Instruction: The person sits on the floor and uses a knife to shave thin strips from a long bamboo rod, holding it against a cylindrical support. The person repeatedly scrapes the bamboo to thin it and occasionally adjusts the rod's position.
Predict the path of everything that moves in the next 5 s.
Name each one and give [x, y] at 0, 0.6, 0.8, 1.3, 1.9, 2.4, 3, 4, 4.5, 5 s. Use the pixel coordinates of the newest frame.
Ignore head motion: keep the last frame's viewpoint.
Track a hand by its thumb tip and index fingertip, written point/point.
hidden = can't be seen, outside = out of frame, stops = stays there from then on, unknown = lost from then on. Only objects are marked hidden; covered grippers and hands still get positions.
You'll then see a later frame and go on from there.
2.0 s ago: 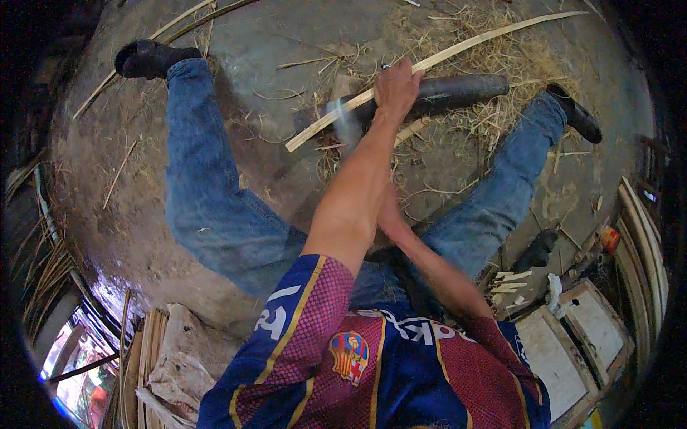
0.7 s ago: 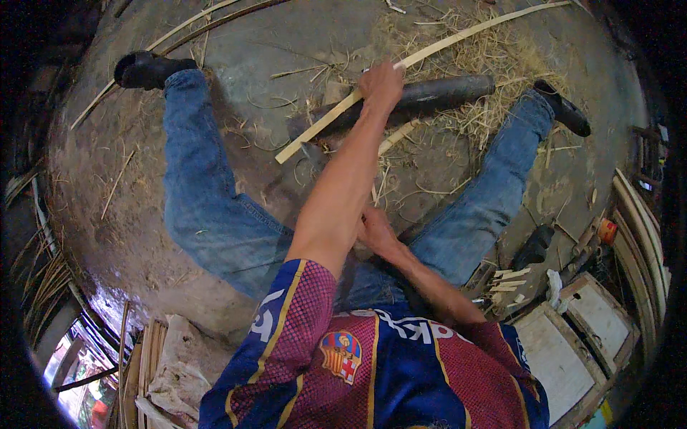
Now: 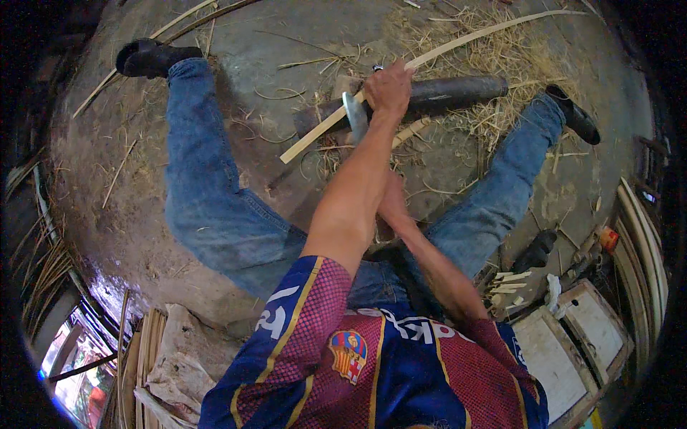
long pale bamboo strip: [427, 57] [424, 56] [425, 56] [422, 56] [426, 57] [426, 58] [449, 66] [456, 90] [464, 73] [456, 76]
steel knife: [359, 124] [322, 144] [303, 199] [354, 120] [295, 196] [359, 168] [422, 170] [410, 152] [416, 134] [372, 151]
left hand: [411, 73]/[398, 73] [413, 70]/[402, 62] [413, 71]/[401, 65] [411, 74]/[403, 65] [412, 73]/[405, 63] [364, 49]/[356, 41] [311, 151]/[318, 165] [289, 156]/[298, 170] [347, 137]/[337, 140] [323, 158]/[314, 171]
right hand: [356, 183]/[361, 170] [330, 206]/[340, 181] [332, 220]/[337, 195] [365, 174]/[366, 174] [330, 215]/[331, 192] [368, 199]/[374, 202] [412, 179]/[428, 170] [408, 161]/[420, 159] [414, 164]/[421, 176] [392, 176]/[406, 174]

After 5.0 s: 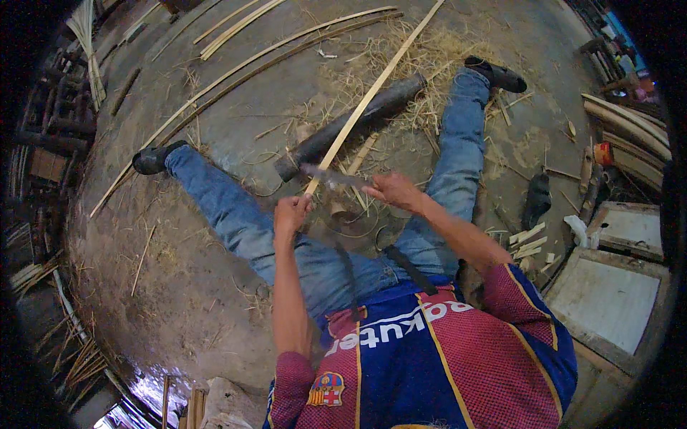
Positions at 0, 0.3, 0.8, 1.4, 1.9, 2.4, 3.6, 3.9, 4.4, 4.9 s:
long pale bamboo strip: [372, 91] [364, 105] [348, 134] [345, 143] [350, 137] [338, 150] [316, 185] [305, 197] [297, 213] [295, 219]
steel knife: [343, 179] [349, 166] [355, 162] [403, 108] [313, 220] [376, 129] [361, 150] [350, 153] [372, 128] [407, 104]
left hand: [307, 196]/[305, 212] [299, 213]/[297, 230] [275, 261]/[275, 279] [264, 282]/[265, 295] [268, 259]/[265, 251] [251, 285]/[248, 275] [315, 193]/[311, 207] [302, 211]/[297, 228] [280, 249]/[275, 255] [265, 282]/[261, 284]
right hand: [366, 190]/[379, 187] [375, 175]/[389, 176] [378, 173]/[390, 173] [402, 129]/[412, 136] [336, 233]/[344, 217] [387, 148]/[400, 150] [370, 175]/[382, 181] [367, 172]/[381, 177] [379, 158]/[393, 166] [405, 121]/[419, 132]

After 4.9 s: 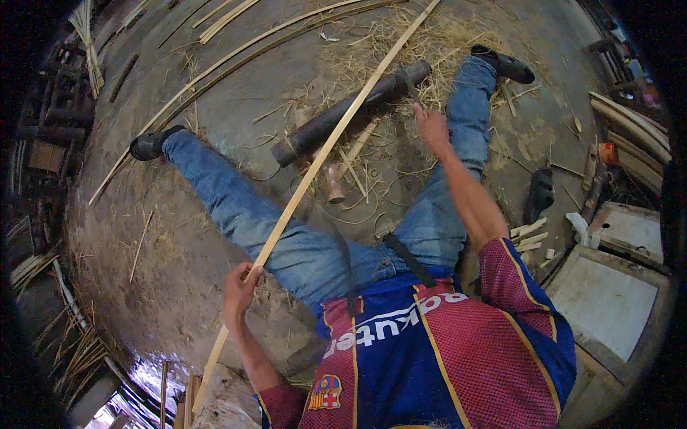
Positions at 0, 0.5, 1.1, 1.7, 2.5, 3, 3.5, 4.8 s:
long pale bamboo strip: [293, 204] [302, 191] [297, 202] [290, 189] [288, 201] [288, 204] [297, 190] [300, 198]
steel knife: [411, 90] [323, 175] [347, 150] [302, 206] [336, 136] [361, 113] [395, 125] [386, 102]
left hand: [261, 268]/[258, 269] [289, 210]/[287, 205] [255, 263]/[254, 255] [272, 239]/[264, 244] [264, 269]/[253, 269] [252, 289]/[249, 290] [280, 227]/[273, 214] [253, 276]/[249, 263]
right hand: [409, 108]/[422, 119] [348, 191]/[359, 191] [372, 159]/[382, 157] [327, 216]/[337, 207] [354, 155]/[367, 154] [375, 131]/[387, 136] [393, 133]/[397, 149] [396, 123]/[411, 129]

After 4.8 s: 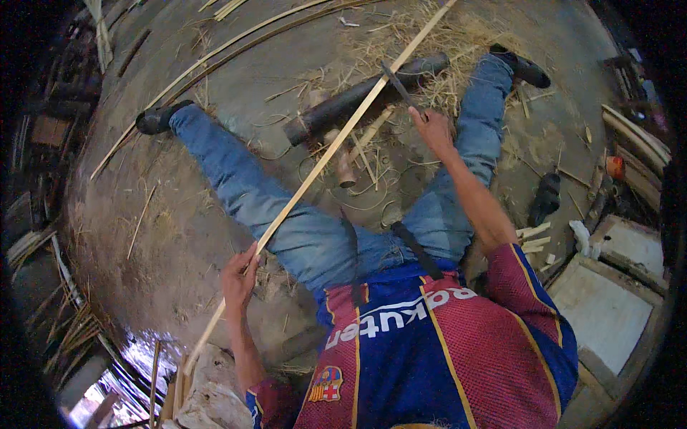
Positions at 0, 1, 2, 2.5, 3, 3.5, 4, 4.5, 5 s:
long pale bamboo strip: [308, 181] [282, 197] [306, 161] [314, 167] [302, 176] [310, 162] [306, 167] [305, 173] [302, 171]
steel knife: [401, 91] [394, 101] [389, 109] [382, 109] [399, 97] [388, 88] [379, 110] [398, 93] [383, 103]
left hand: [255, 259]/[251, 246] [249, 242]/[241, 234] [312, 151]/[302, 141] [308, 174]/[303, 174] [287, 197]/[281, 196] [302, 183]/[290, 167] [299, 177]/[297, 173] [292, 191]/[290, 187] [298, 182]/[290, 192]
right hand: [410, 113]/[425, 120] [401, 126]/[417, 132] [394, 135]/[406, 148] [392, 135]/[406, 143] [407, 123]/[421, 132] [396, 111]/[407, 127] [397, 131]/[414, 143] [407, 112]/[421, 123] [391, 120]/[405, 132]

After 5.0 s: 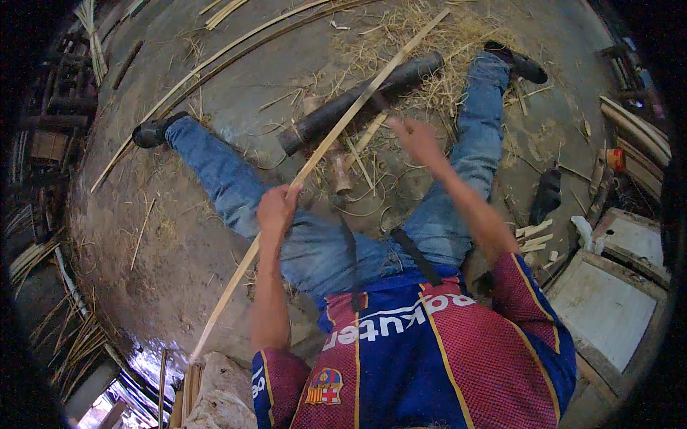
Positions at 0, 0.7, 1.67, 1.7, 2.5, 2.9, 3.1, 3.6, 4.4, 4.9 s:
steel knife: [383, 105] [375, 116] [386, 99] [401, 92] [441, 76] [340, 169] [403, 100] [453, 79] [360, 145] [379, 119]
left hand: [299, 187]/[291, 197] [303, 181]/[294, 192] [301, 190]/[294, 203] [300, 190]/[294, 204] [305, 179]/[300, 187] [307, 191]/[302, 194] [310, 190]/[304, 193] [299, 199]/[295, 194] [300, 184]/[294, 178] [295, 195]/[289, 195]
right hand: [391, 123]/[406, 134] [391, 136]/[407, 146] [416, 104]/[431, 114] [415, 106]/[430, 115] [433, 94]/[445, 109] [366, 184]/[383, 181] [409, 122]/[421, 128] [443, 97]/[451, 112] [374, 153]/[383, 162] [392, 132]/[405, 139]

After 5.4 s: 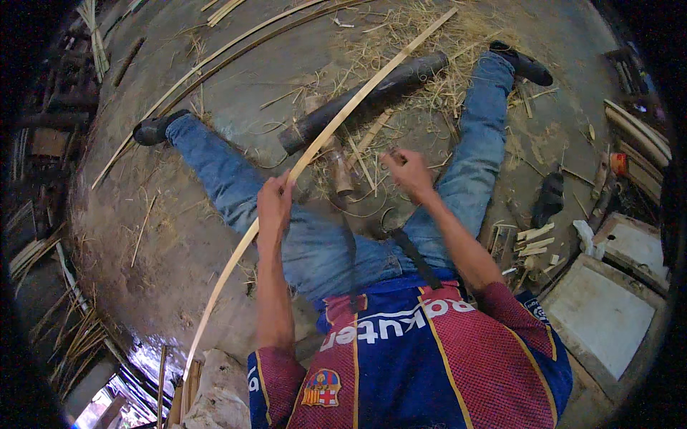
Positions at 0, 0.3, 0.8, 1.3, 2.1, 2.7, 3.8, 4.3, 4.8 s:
steel knife: [382, 150] [365, 120] [337, 160] [343, 155] [336, 161] [343, 159] [338, 164] [355, 145] [352, 145]
left hand: [294, 182]/[290, 175] [287, 180]/[280, 183] [292, 180]/[283, 189] [294, 181]/[283, 188] [297, 187]/[277, 177] [297, 182]/[290, 180] [298, 182]/[291, 183] [311, 162]/[305, 160] [146, 207]/[145, 204]
right hand: [384, 154]/[392, 159] [381, 145]/[381, 152] [357, 176]/[363, 180] [356, 179]/[365, 188] [355, 183]/[361, 191] [362, 178]/[371, 190] [359, 186]/[367, 198] [365, 164]/[370, 176] [363, 165]/[368, 176]

